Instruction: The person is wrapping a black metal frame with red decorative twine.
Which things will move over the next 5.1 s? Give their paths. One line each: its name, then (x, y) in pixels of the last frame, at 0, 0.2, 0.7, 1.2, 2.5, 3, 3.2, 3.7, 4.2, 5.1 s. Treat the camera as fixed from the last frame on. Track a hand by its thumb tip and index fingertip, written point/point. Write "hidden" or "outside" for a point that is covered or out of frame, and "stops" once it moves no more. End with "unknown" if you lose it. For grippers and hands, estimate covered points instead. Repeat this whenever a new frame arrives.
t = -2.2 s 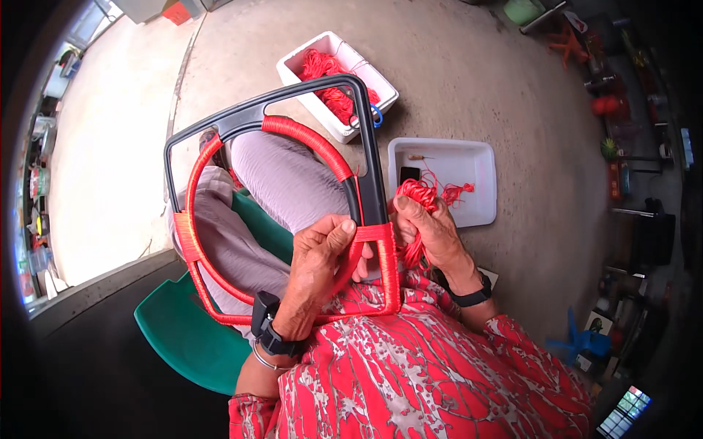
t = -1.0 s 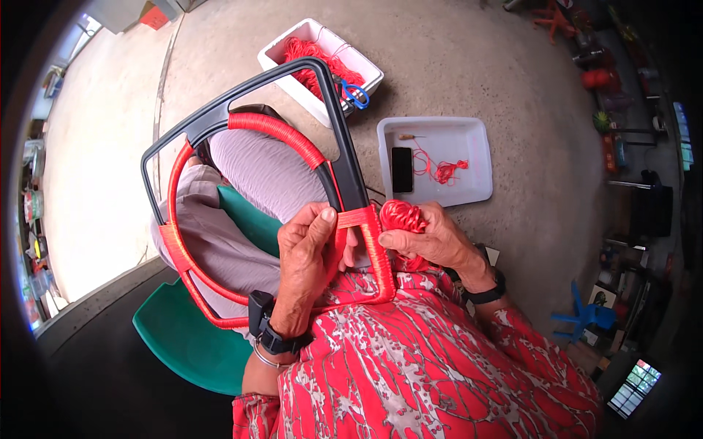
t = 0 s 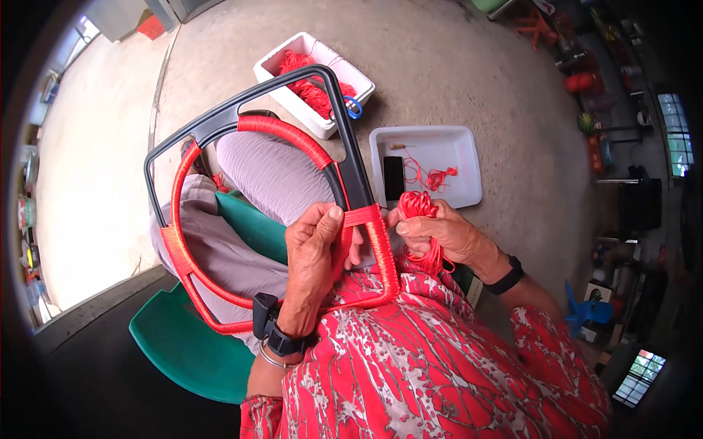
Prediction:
black metal frame partly wrapped in red twine: (267, 205) (270, 205) (271, 202) (270, 202) (270, 215) (273, 214) (273, 215) (262, 201) (267, 195) (281, 210)
bundle of red twine: (421, 225) (410, 220) (397, 203) (398, 198) (409, 230) (409, 225) (424, 211) (521, 169) (589, 131) hidden
left hand: (334, 207)/(349, 216) (334, 209)/(349, 215) (332, 205)/(346, 217) (331, 202)/(346, 212) (354, 222)/(365, 241) (355, 222)/(366, 240) (353, 220)/(365, 240) (346, 239)/(360, 253) (345, 247)/(357, 258) (349, 213)/(340, 202)
right hand: (402, 225)/(398, 226) (388, 226)/(391, 225) (380, 218)/(389, 218) (382, 212)/(396, 221) (388, 224)/(395, 240) (388, 222)/(396, 236) (408, 205)/(404, 203) (535, 154)/(518, 132) (594, 123)/(572, 98) (326, 212)/(306, 189)

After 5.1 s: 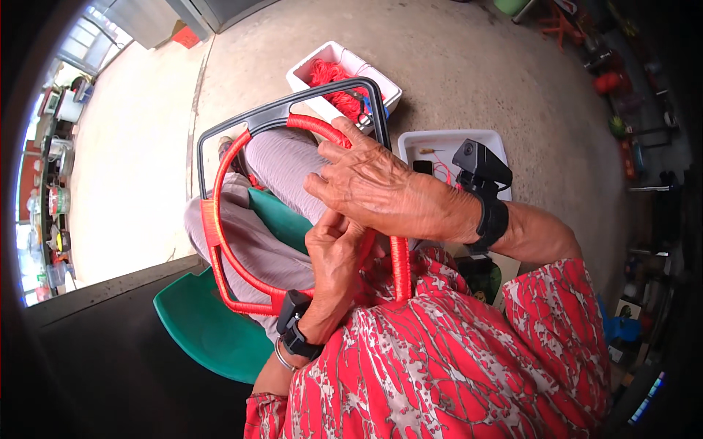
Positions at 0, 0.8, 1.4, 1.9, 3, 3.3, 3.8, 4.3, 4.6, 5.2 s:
bundle of red twine: hidden (331, 175) (444, 191) (513, 205) (442, 221) (448, 213) (422, 161) (325, 206) (330, 205) (331, 206)
left hand: (363, 207)/(357, 198) (367, 215)/(363, 204) (367, 216)/(348, 186) (367, 218)/(370, 211) (364, 220)/(370, 227) (361, 215)/(369, 223) (365, 213)/(372, 219) (359, 212)/(370, 217) (357, 211)/(366, 220) (360, 209)/(369, 214)
right hand: (341, 206)/(322, 183) (391, 202)/(377, 196) (503, 176)/(485, 182) (504, 200)/(502, 191) (425, 225)/(441, 243) (432, 209)/(438, 225) (427, 157)/(417, 141) (366, 209)/(343, 173) (433, 179)/(423, 161) (358, 201)/(339, 179)

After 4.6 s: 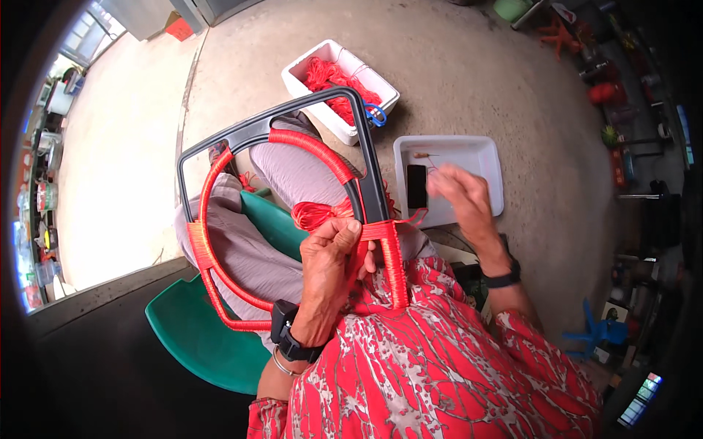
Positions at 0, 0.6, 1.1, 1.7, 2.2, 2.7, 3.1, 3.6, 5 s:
bundle of red twine: (327, 214) (328, 214) (330, 221) (331, 216) (361, 205) (512, 199) (478, 218) (423, 238) (448, 242)
left hand: (354, 221)/(363, 230) (357, 219)/(366, 224) (368, 220)/(378, 230) (368, 222)/(376, 228) (367, 223)/(375, 227) (359, 223)/(368, 227) (348, 215)/(361, 219) (346, 224)/(356, 233) (382, 223)/(383, 232)
right hand: (430, 191)/(420, 172) (357, 212)/(340, 191) (353, 221)/(340, 209) (345, 211)/(341, 202) (387, 224)/(365, 218) (524, 166)/(497, 151) (464, 215)/(465, 205) (404, 225)/(396, 231) (449, 218)/(435, 218)

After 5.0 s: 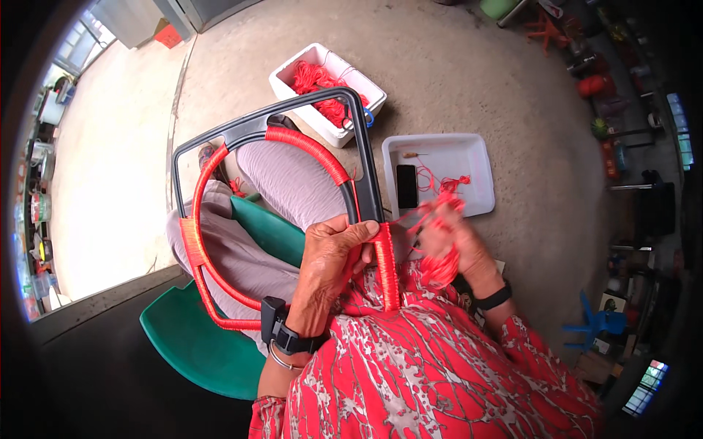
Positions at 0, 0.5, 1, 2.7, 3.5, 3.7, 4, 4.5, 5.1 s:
bundle of red twine: (442, 239) (536, 237) (515, 183) (373, 161) (389, 129) (291, 193) (293, 198) (294, 204) (307, 207)
left hand: (374, 223)/(375, 232) (374, 221)/(376, 229) (352, 220)/(364, 237) (348, 232)/(353, 238) (350, 225)/(357, 232) (352, 224)/(357, 230) (351, 229)/(358, 229) (344, 220)/(349, 226) (342, 222)/(351, 225)
right hand: (441, 215)/(427, 216) (546, 224)/(544, 223) (520, 164)/(512, 164) (386, 177)/(379, 155) (395, 139)/(385, 128) (328, 189)/(315, 174) (324, 229)/(330, 211) (311, 216)/(311, 193) (379, 201)/(369, 181)

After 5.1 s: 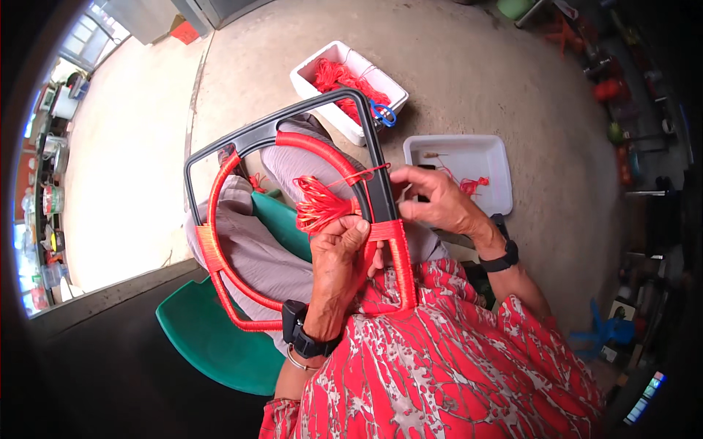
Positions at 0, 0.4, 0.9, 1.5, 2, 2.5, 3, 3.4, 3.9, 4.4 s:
bundle of red twine: (327, 206) (344, 198) (529, 224) (433, 230) (443, 245) (438, 284) (459, 227) (459, 177) (329, 208) (332, 212)
left hand: (362, 222)/(370, 226) (360, 222)/(365, 224) (358, 221)/(363, 226) (352, 219)/(358, 226) (355, 217)/(367, 210) (359, 226)/(369, 228) (362, 224)/(367, 230) (358, 224)/(368, 231) (361, 221)/(373, 227) (357, 216)/(370, 224)
right hand: (399, 203)/(389, 183) (400, 193)/(391, 181) (543, 202)/(527, 202) (419, 221)/(407, 217) (414, 246)/(419, 248) (415, 286)/(431, 284) (453, 212)/(441, 206) (462, 176)/(452, 162) (351, 206)/(344, 197) (417, 215)/(409, 209)

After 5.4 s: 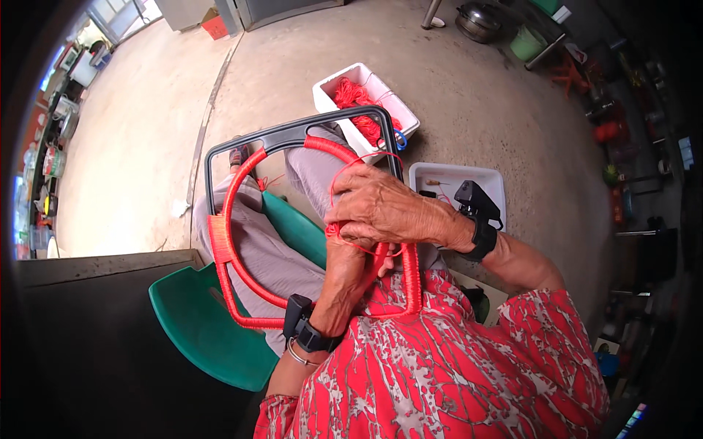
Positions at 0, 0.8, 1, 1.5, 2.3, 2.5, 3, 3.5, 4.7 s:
bundle of red twine: (337, 229) (407, 195) (475, 197) (493, 232) (446, 255) (444, 258) (446, 277) (451, 265) (342, 208)
left hand: (375, 224)/(386, 227) (380, 226)/(390, 233) (372, 226)/(383, 232) (366, 225)/(377, 232) (368, 225)/(377, 231) (372, 231)/(377, 238) (385, 236)/(388, 243) (378, 232)/(385, 243) (378, 228)/(389, 237)
right hand: (347, 230)/(331, 213) (395, 152)/(377, 154) (470, 155)/(454, 146) (486, 219)/(482, 213) (434, 235)/(442, 247) (434, 238)/(442, 251) (429, 264)/(440, 274) (448, 237)/(446, 244) (364, 209)/(350, 192)

